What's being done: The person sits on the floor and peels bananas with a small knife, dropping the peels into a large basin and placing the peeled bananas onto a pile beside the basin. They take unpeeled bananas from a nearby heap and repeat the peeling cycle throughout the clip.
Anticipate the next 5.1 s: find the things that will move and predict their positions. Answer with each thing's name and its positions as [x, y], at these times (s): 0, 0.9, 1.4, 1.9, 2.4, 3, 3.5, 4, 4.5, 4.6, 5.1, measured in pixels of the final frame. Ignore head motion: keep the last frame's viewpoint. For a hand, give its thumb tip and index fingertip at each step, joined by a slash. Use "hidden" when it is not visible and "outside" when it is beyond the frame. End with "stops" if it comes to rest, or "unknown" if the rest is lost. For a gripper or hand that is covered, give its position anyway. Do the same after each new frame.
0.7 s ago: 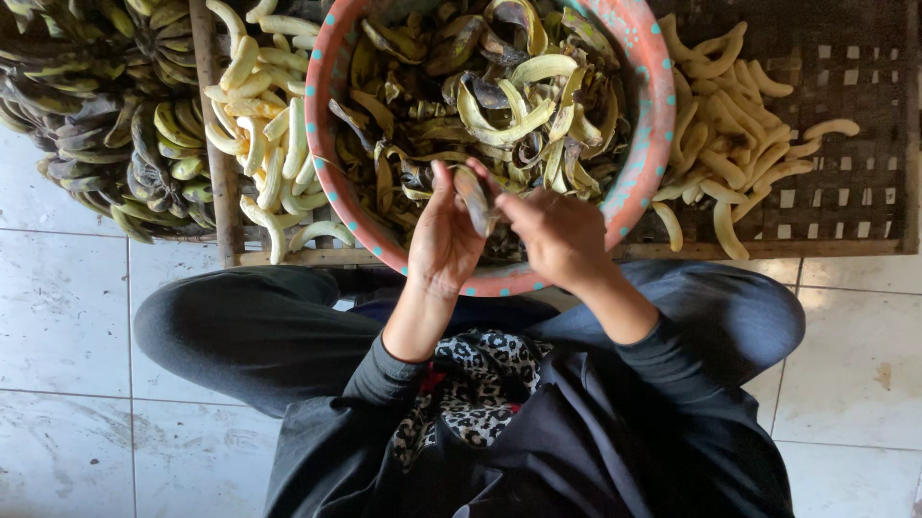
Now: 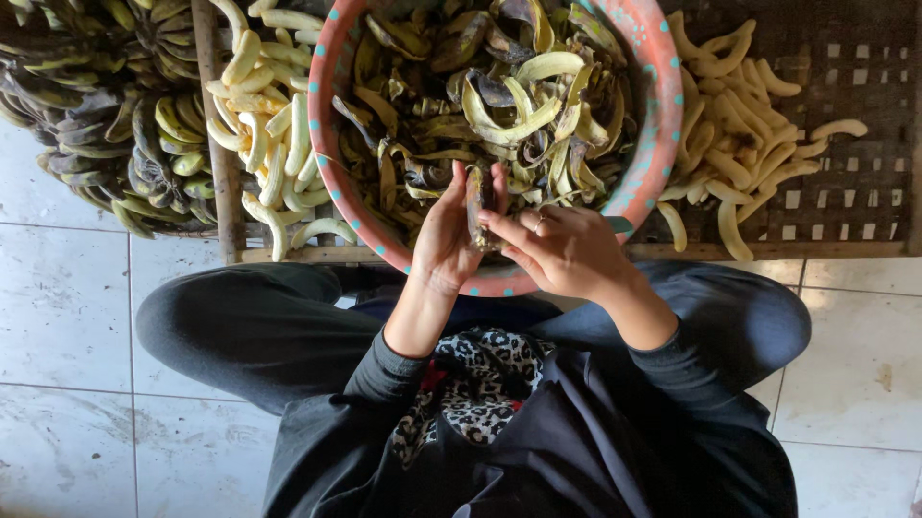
small knife with turquoise handle: hidden [671, 74] [530, 194] [550, 171] [569, 149] [593, 182] [791, 164] [612, 165] [734, 160] [738, 154] [566, 154]
single small banana: [480, 206] [509, 210] [477, 168] [482, 160] [521, 152] [510, 173] [457, 162] [596, 135] hidden hidden hidden
opened banana peel: hidden hidden hidden hidden [531, 163] [557, 156] [755, 116] [580, 209] [552, 212] [547, 213] [524, 216]
left hand: [449, 167]/[493, 168] [490, 188]/[516, 170] [468, 163]/[474, 131] [474, 156]/[472, 119] [517, 158]/[501, 106] [528, 172]/[522, 150] [452, 148]/[455, 129] [571, 162]/[574, 128] [565, 240]/[570, 200] [547, 235]/[550, 209] [452, 182]/[454, 158]
right hand: [504, 249]/[479, 219] [669, 95]/[659, 75] [503, 197]/[515, 185] [506, 181]/[518, 171] [547, 156]/[544, 163] [591, 155]/[577, 166] [793, 122]/[776, 134] [583, 178]/[588, 165] [732, 117]/[717, 137] [734, 115]/[716, 135] [565, 168]/[584, 143]

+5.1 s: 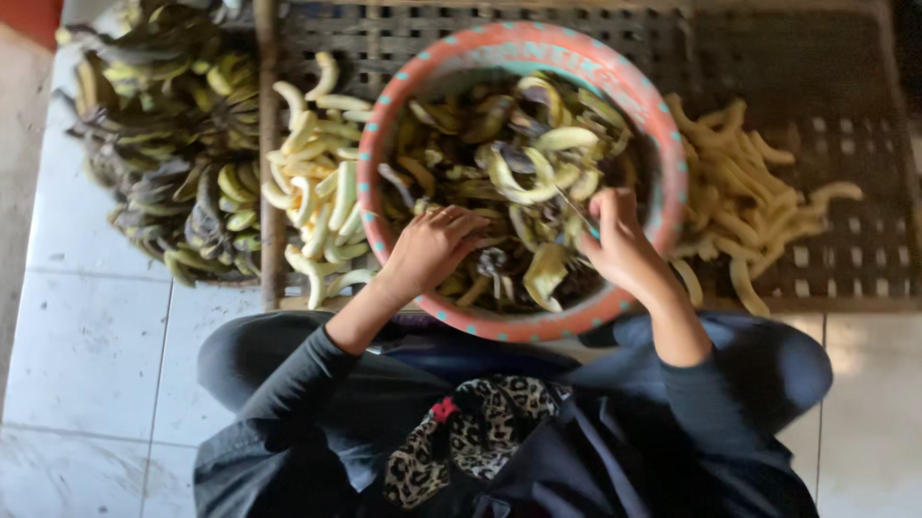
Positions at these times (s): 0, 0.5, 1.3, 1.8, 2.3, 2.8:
small knife with turquoise handle: [583, 219] [493, 192] [16, 5] outside [401, 16] hidden
bunch of yellow-green bananas: hidden hidden [15, 2] [51, 3] [351, 73] [475, 228]
left hand: [481, 243]/[483, 222] [360, 175]/[346, 157] [279, 156]/[274, 144] [280, 156]/[278, 147] [339, 181]/[341, 179] [403, 205]/[402, 184]
right hand: [583, 230]/[600, 209] [476, 191]/[480, 181] outside/[17, 2] outside [373, 51]/[367, 32] [532, 275]/[513, 246]

